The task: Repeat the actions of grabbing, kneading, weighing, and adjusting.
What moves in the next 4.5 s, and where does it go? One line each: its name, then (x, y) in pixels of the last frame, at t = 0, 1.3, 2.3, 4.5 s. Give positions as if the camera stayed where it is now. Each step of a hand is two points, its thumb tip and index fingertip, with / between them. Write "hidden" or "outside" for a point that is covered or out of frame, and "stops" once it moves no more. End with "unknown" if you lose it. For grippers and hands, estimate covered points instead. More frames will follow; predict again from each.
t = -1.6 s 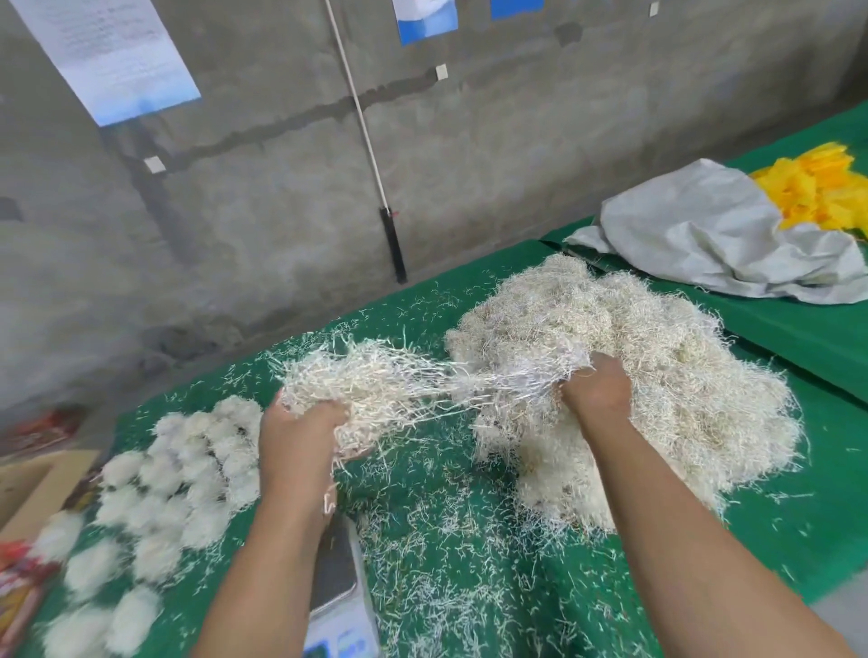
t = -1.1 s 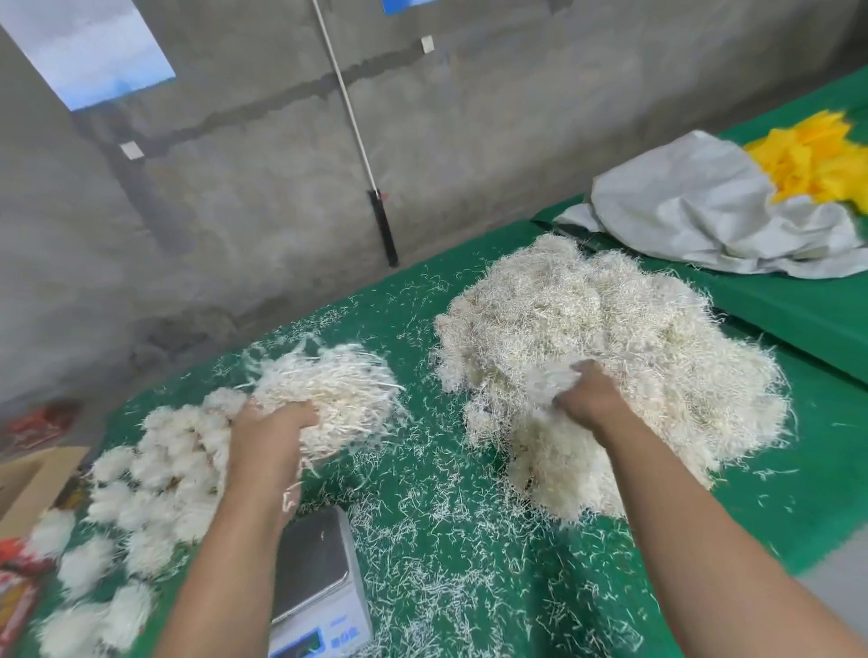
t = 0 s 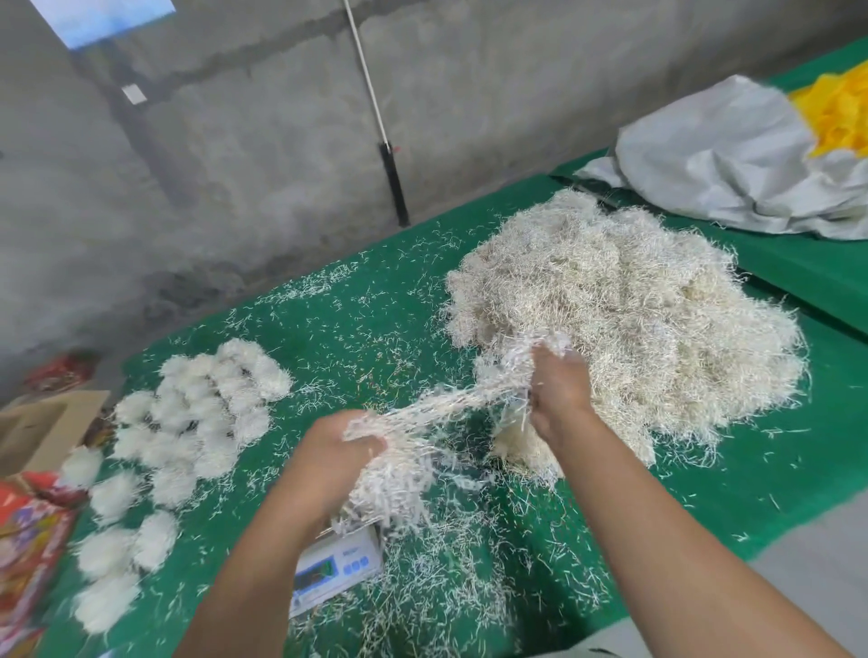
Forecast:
ball of white shredded strands: (391, 472) (415, 480) (392, 429) (297, 494)
left hand: (381, 434)/(365, 399) (384, 461)/(384, 425) (371, 399)/(382, 371) unknown
right hand: (535, 349)/(567, 346) (449, 372)/(460, 403) (372, 451)/(353, 459) (289, 426)/(296, 421)

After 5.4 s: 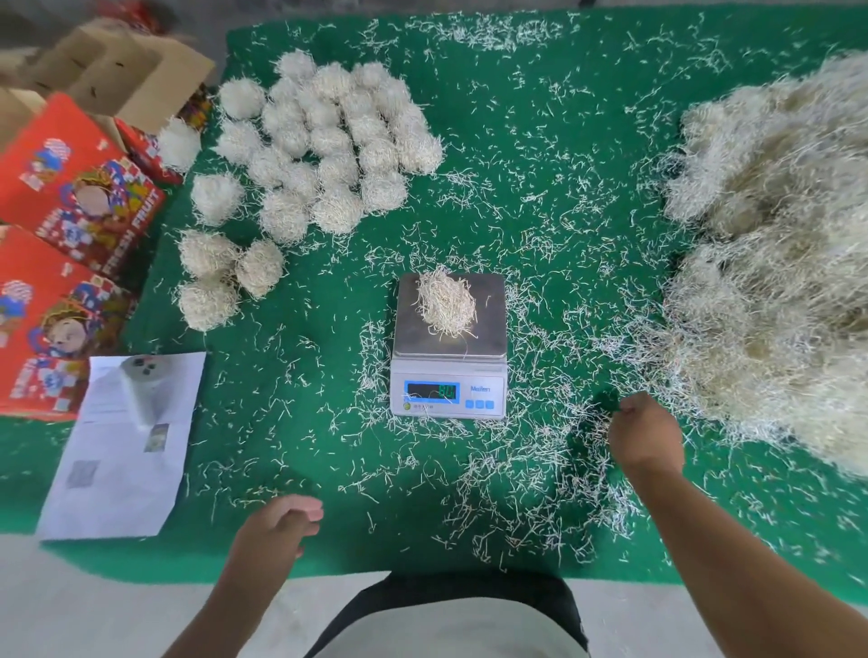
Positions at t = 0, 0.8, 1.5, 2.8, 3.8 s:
left hand: (299, 522)/(321, 514) (309, 544)/(325, 540) (611, 434)/(592, 447) (337, 556)/(342, 542) (358, 561)/(370, 549)
right hand: (631, 418)/(621, 410) (662, 386)/(650, 382) (570, 516)/(561, 505) (493, 275)/(489, 262) (682, 386)/(667, 398)

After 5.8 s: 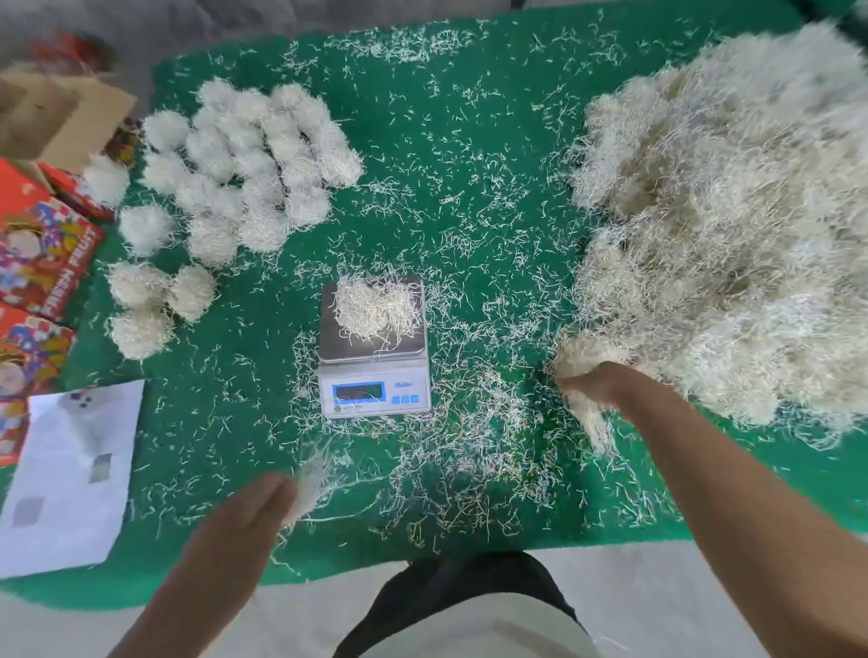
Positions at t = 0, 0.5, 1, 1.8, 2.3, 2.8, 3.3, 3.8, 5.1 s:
ball of white shredded strands: (372, 309) (372, 309) (372, 309) (372, 309) (403, 323) (429, 442) (339, 422) (372, 444) (540, 365)
left hand: (292, 490)/(303, 503) (316, 279)/(321, 290) (236, 350)/(249, 360) (285, 349)/(243, 310) (402, 357)/(408, 287) (406, 448)/(429, 425) (315, 421)/(322, 405) (334, 472)/(361, 409) (532, 265)/(562, 333)

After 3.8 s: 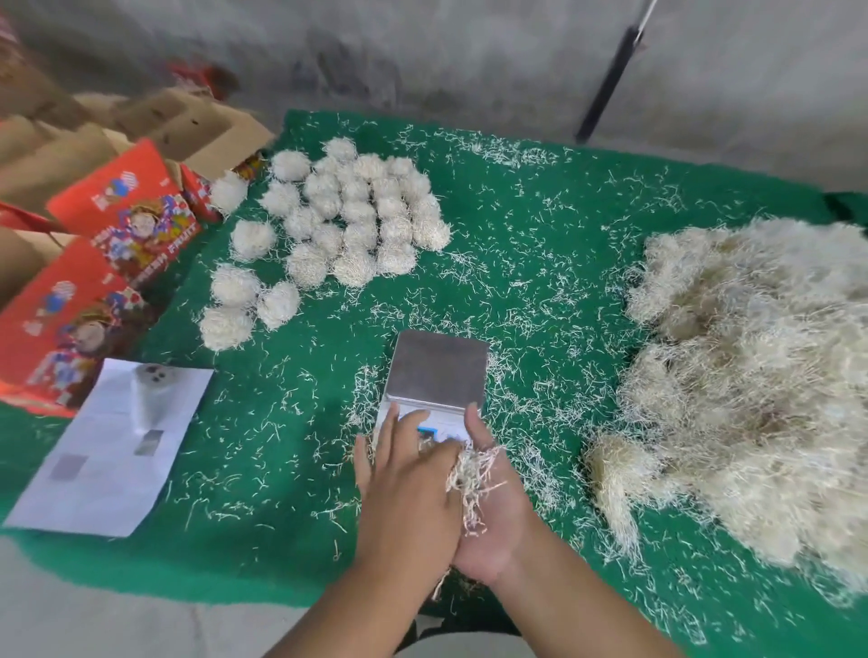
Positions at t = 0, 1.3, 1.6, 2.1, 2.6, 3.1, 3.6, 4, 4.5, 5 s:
ball of white shredded strands: (468, 486) (633, 452) (593, 408) (569, 368) (395, 305) (412, 351) (427, 395) (391, 395) (436, 373) (360, 293)
left hand: (434, 502)/(465, 451) (657, 371)/(671, 431) (597, 348)/(622, 343) (577, 324)/(560, 293) (388, 246)/(391, 279) (453, 327)/(468, 281) (445, 385)/(464, 392) (395, 379)/(375, 383) (425, 370)/(408, 360) (311, 432)/(308, 418)
right hand: (447, 410)/(397, 425) (616, 423)/(607, 395) (628, 383)/(541, 385) (614, 278)/(571, 345) (386, 293)/(435, 265) (477, 297)/(424, 307) (435, 360)/(425, 341) (533, 484)/(522, 475) (575, 601)/(564, 607) (531, 516)/(520, 522)

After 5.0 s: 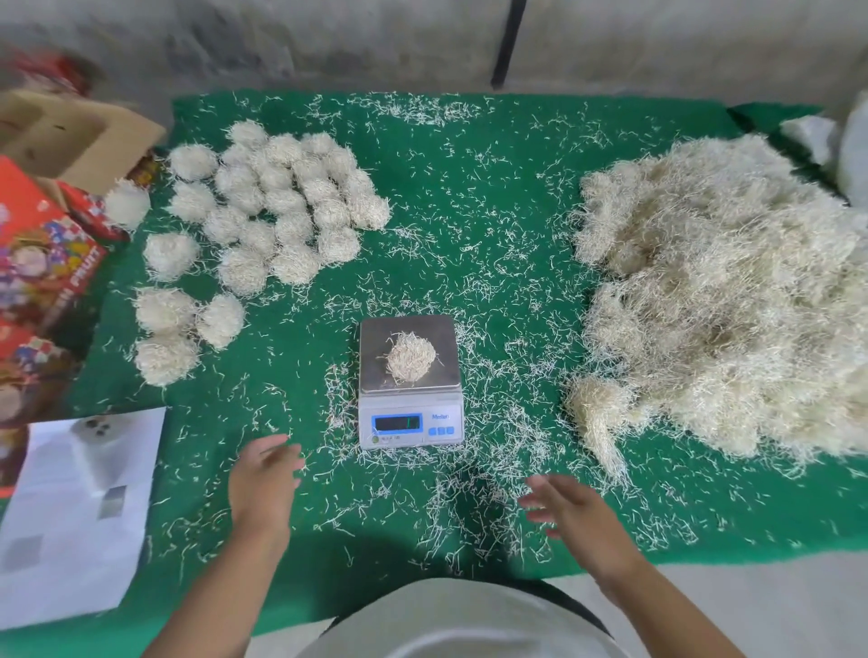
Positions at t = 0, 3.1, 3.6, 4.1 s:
clump of white shredded strands: (598, 414) hidden (649, 311) (695, 295)

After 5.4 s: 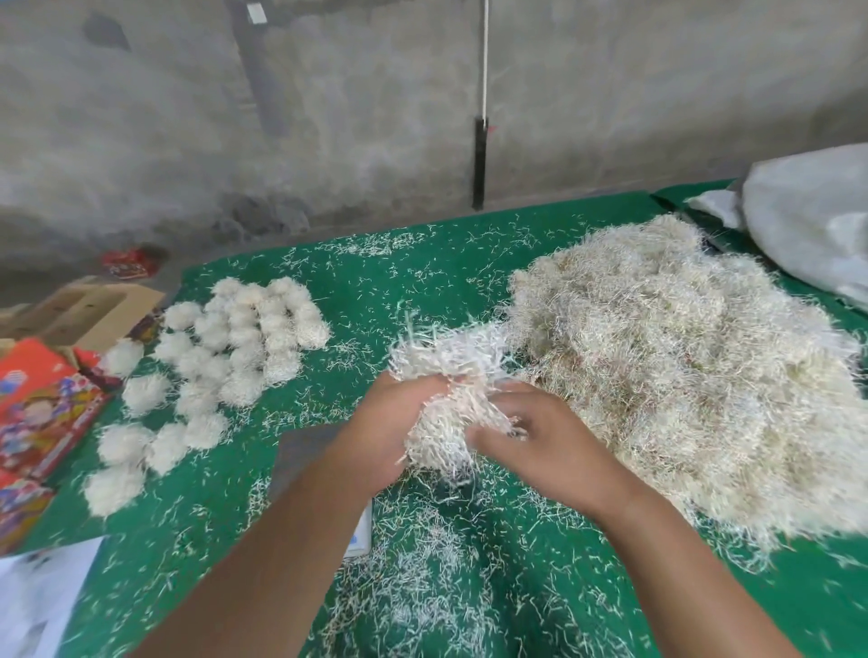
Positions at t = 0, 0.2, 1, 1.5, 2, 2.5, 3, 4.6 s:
clump of white shredded strands: (450, 400) (439, 398) (474, 467) (373, 496) (399, 449) (469, 445) (455, 497) (290, 454)
left hand: (461, 393)/(433, 378) (418, 378)/(417, 391) (459, 441)/(425, 409) (368, 487)/(369, 498) (404, 428)/(388, 449) (468, 413)/(460, 404) (463, 478)/(458, 468) (259, 449)/(257, 429)
right hand: (462, 427)/(470, 433) (540, 378)/(525, 348) (518, 396)/(531, 432) (691, 423)/(677, 448) (736, 441)/(719, 438) (508, 393)/(468, 396) (456, 440)/(437, 448) outside

